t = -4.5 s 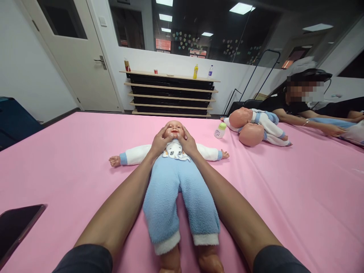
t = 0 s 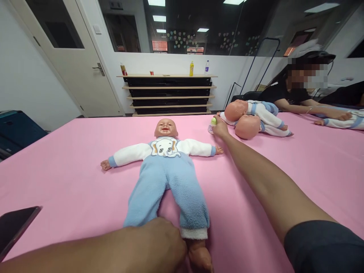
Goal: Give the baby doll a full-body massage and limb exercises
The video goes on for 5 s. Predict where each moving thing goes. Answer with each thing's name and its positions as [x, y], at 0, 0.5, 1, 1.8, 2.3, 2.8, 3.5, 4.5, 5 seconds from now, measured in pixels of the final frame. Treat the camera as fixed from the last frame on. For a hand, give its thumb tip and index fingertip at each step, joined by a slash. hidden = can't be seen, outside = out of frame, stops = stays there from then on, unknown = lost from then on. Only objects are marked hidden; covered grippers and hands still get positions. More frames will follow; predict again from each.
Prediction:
right hand: [214, 127]/[215, 117] [213, 126]/[216, 116] [212, 127]/[214, 115] [208, 125]/[209, 111] [175, 137]/[181, 115] [155, 143]/[159, 128] [162, 159]/[155, 152] [173, 151]/[170, 147] [162, 158]/[154, 153]

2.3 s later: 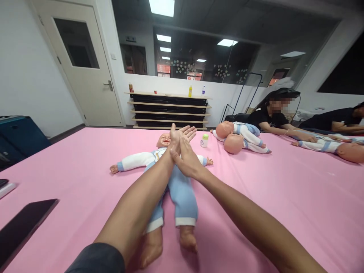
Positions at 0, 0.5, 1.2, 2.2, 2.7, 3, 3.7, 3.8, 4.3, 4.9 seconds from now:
right hand: [174, 146]/[179, 131] [160, 150]/[163, 139] [162, 164]/[157, 159] [171, 159]/[169, 155] [162, 163]/[156, 159] [165, 160]/[163, 153] [172, 160]/[167, 158] [169, 162]/[164, 161] [165, 162]/[160, 157] [173, 160]/[170, 157]

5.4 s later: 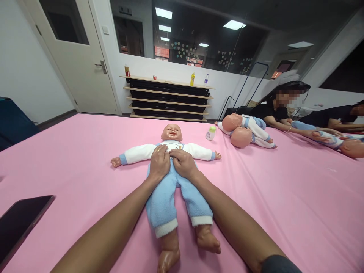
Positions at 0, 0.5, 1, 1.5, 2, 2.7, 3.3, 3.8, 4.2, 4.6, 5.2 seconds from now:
left hand: [167, 152]/[170, 147] [172, 155]/[176, 151] [173, 154]/[178, 148] [166, 151]/[169, 146] [174, 156]/[179, 153] [167, 153]/[169, 146] [176, 156]/[180, 151] [166, 152]/[168, 145] [170, 155]/[175, 149] [173, 155]/[178, 149] [165, 153]/[169, 146]
right hand: [175, 158]/[168, 156] [178, 153]/[175, 149] [181, 154]/[178, 154] [174, 156]/[169, 150] [183, 152]/[181, 151] [175, 156]/[169, 150] [184, 152]/[180, 151] [176, 159]/[168, 157] [177, 154]/[173, 148] [183, 152]/[180, 151] [176, 157]/[169, 153]

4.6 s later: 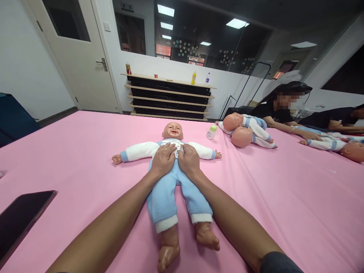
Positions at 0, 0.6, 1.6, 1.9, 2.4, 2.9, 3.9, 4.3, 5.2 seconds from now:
left hand: [173, 153]/[179, 148] [165, 151]/[170, 145] [172, 150]/[174, 144] [176, 152]/[180, 148] [172, 152]/[178, 146] [171, 152]/[177, 146] [166, 151]/[170, 145] [170, 153]/[177, 148] [165, 149]/[166, 141]
right hand: [183, 151]/[181, 149] [176, 155]/[170, 151] [178, 152]/[175, 146] [178, 152]/[175, 147] [179, 154]/[174, 153] [177, 153]/[171, 148] [178, 154]/[172, 151] [182, 149]/[180, 149] [172, 155]/[168, 146]

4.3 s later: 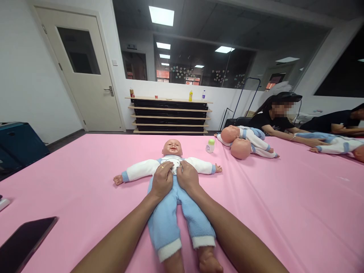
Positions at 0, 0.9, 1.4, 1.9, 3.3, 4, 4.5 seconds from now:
left hand: [170, 170]/[176, 164] [165, 166]/[165, 158] [174, 171]/[179, 165] [171, 168]/[173, 160] [171, 169]/[173, 161] [167, 167]/[167, 159] [170, 169]/[170, 159]
right hand: [182, 166]/[180, 165] [171, 172]/[167, 163] [182, 166]/[181, 160] [179, 168]/[175, 165] [179, 168]/[181, 165] [176, 173]/[169, 169] [180, 167]/[178, 160]

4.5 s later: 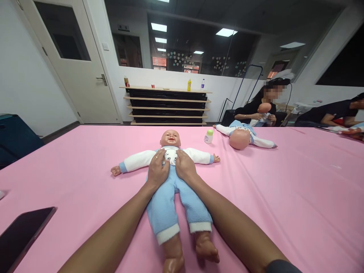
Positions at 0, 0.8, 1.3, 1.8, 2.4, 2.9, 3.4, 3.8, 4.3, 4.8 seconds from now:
left hand: [168, 160]/[168, 150] [162, 157]/[164, 150] [168, 160]/[172, 155] [170, 159]/[174, 153] [165, 158]/[167, 149] [171, 160]/[176, 155] [162, 157]/[162, 149] [168, 161]/[172, 153] [174, 162]/[178, 153] [164, 158]/[161, 146]
right hand: [178, 157]/[175, 151] [171, 165]/[162, 160] [172, 160]/[173, 149] [180, 157]/[178, 151] [171, 161]/[168, 152] [180, 156]/[180, 150] [170, 165]/[165, 161] [174, 160]/[173, 149] [180, 156]/[177, 151] [169, 164]/[164, 159]

